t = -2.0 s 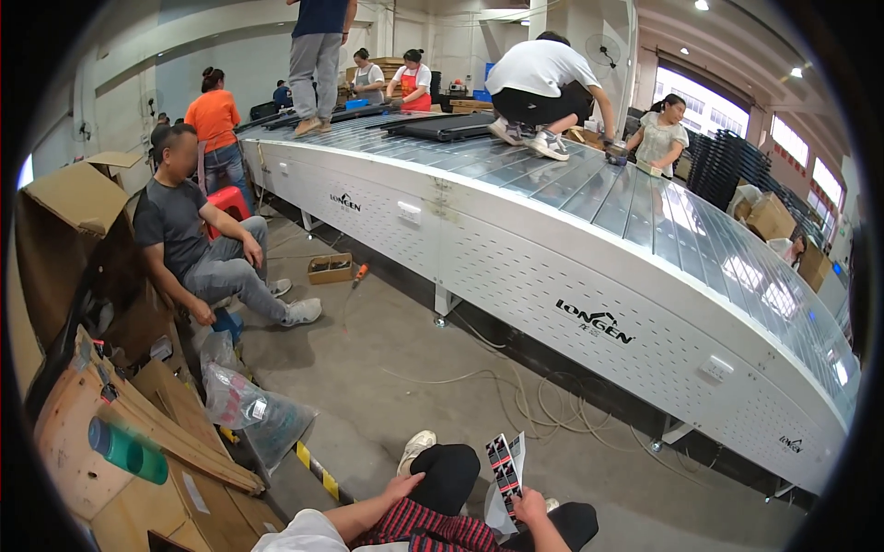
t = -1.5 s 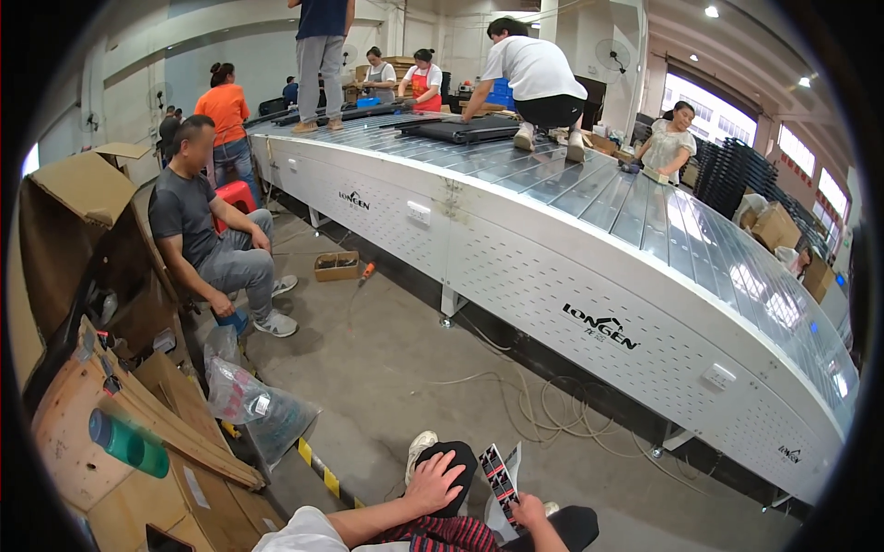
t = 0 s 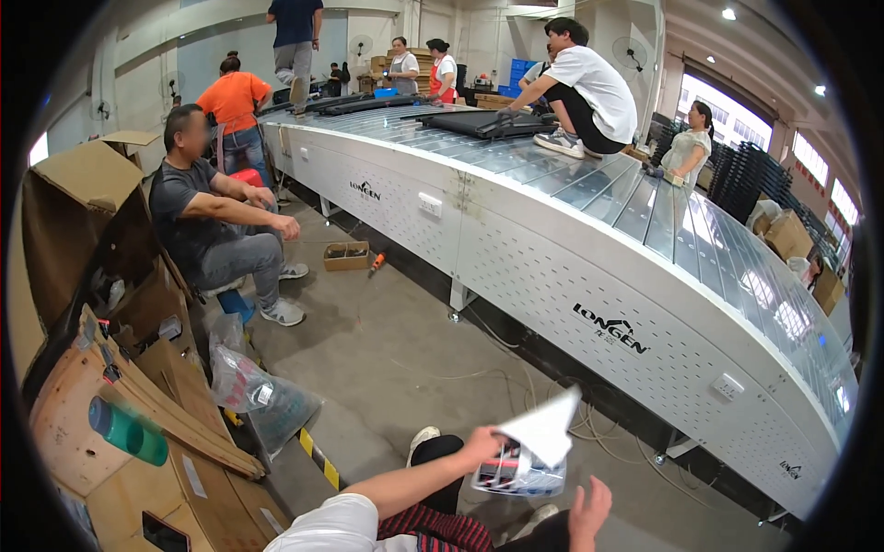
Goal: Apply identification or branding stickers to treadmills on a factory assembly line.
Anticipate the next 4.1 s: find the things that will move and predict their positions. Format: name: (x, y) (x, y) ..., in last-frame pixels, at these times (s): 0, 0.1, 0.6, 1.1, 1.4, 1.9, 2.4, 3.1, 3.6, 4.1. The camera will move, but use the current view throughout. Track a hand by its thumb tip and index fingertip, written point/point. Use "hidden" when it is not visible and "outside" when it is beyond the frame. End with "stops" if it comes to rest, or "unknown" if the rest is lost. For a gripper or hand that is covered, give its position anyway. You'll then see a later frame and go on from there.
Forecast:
bunch of printed sticker sheets: (526, 451) (535, 420) (495, 500) (494, 500) (493, 505) (489, 493) (484, 490) (508, 498) (504, 496) (502, 492)
left hand: (510, 441)/(514, 442) (509, 423)/(515, 426) (492, 481)/(491, 475) (491, 480)/(491, 475) (495, 481)/(492, 479) (482, 472)/(483, 468) (477, 468)/(477, 463) (499, 477)/(500, 474) (496, 475)/(498, 472) (493, 474)/(494, 470)
right hand: (577, 495)/(591, 483) (575, 505)/(587, 496) (550, 508)/(558, 505) (545, 502)/(551, 501) (544, 501)/(549, 500) (541, 487)/(546, 488) (529, 482)/(534, 484) (540, 490)/(545, 491) stops

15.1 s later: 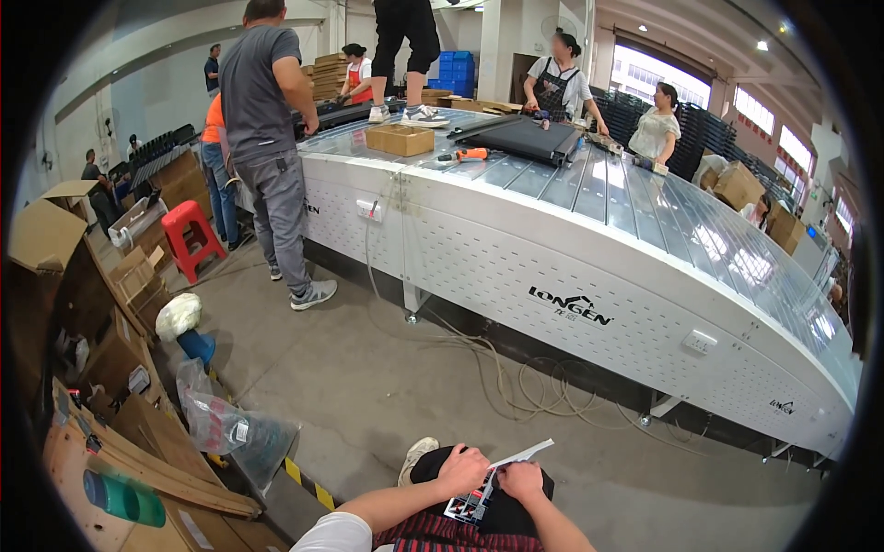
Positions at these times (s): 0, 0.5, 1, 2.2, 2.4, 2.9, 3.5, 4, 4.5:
bunch of printed sticker sheets: (482, 487) (484, 479) (480, 480) (488, 483) (485, 480) (487, 482) (490, 484) (491, 487) (501, 492)
right hand: (503, 472)/(509, 474) (519, 471)/(524, 472) (522, 473)/(527, 474) (519, 473)/(524, 474) (525, 473)/(529, 474) (522, 474)/(527, 475) (511, 474)/(519, 474) (516, 476)/(523, 476) (526, 481)/(531, 481)

